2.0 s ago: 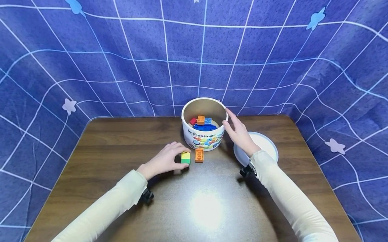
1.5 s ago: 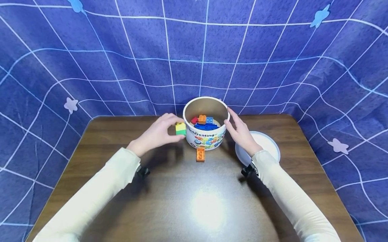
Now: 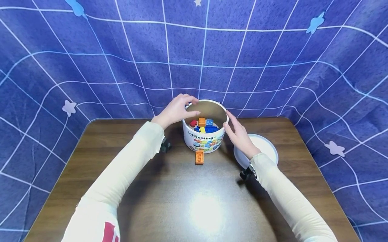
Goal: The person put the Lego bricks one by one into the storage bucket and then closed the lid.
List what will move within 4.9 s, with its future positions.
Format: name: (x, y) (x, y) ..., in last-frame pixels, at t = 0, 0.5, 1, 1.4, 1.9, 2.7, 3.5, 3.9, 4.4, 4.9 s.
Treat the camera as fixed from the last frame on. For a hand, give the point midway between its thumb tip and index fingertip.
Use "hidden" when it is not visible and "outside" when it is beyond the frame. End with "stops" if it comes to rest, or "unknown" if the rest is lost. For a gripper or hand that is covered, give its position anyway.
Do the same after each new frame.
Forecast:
orange rectangular Lego brick: (199, 157) (199, 157) (199, 157) (199, 157) (199, 157) (198, 156) (194, 159) (195, 160) (197, 148) (202, 124)
left hand: (195, 109) (194, 118) (190, 137) (192, 154) (194, 160) (194, 160) (189, 161) (191, 161) (192, 150) (196, 125)

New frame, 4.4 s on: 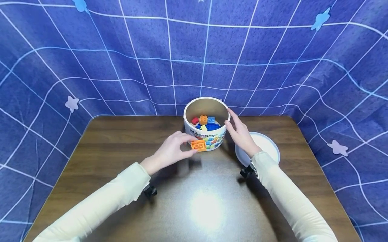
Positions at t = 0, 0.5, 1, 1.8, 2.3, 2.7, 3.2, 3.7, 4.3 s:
orange rectangular Lego brick: (198, 145) (203, 122) (205, 104) (217, 125) stops
left hand: (193, 147) (197, 123) (199, 105) (199, 107) (198, 117) (200, 131) (208, 149) (225, 160) (231, 157)
right hand: (223, 115) (223, 115) (223, 115) (223, 115) (223, 115) (223, 116) (232, 127) (259, 140) (272, 146)

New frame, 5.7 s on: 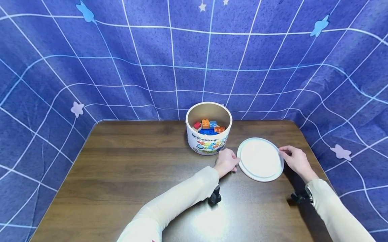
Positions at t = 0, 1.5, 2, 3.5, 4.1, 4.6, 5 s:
round white bucket lid: (260, 159) (256, 144) (242, 120) (209, 105) (208, 113) (208, 117) (208, 118)
left hand: (234, 161) (226, 142) (212, 115) (182, 104) (181, 111) (182, 116) (181, 120)
right hand: (276, 151) (279, 135) (268, 116) (231, 107) (229, 117) (229, 121) (228, 124)

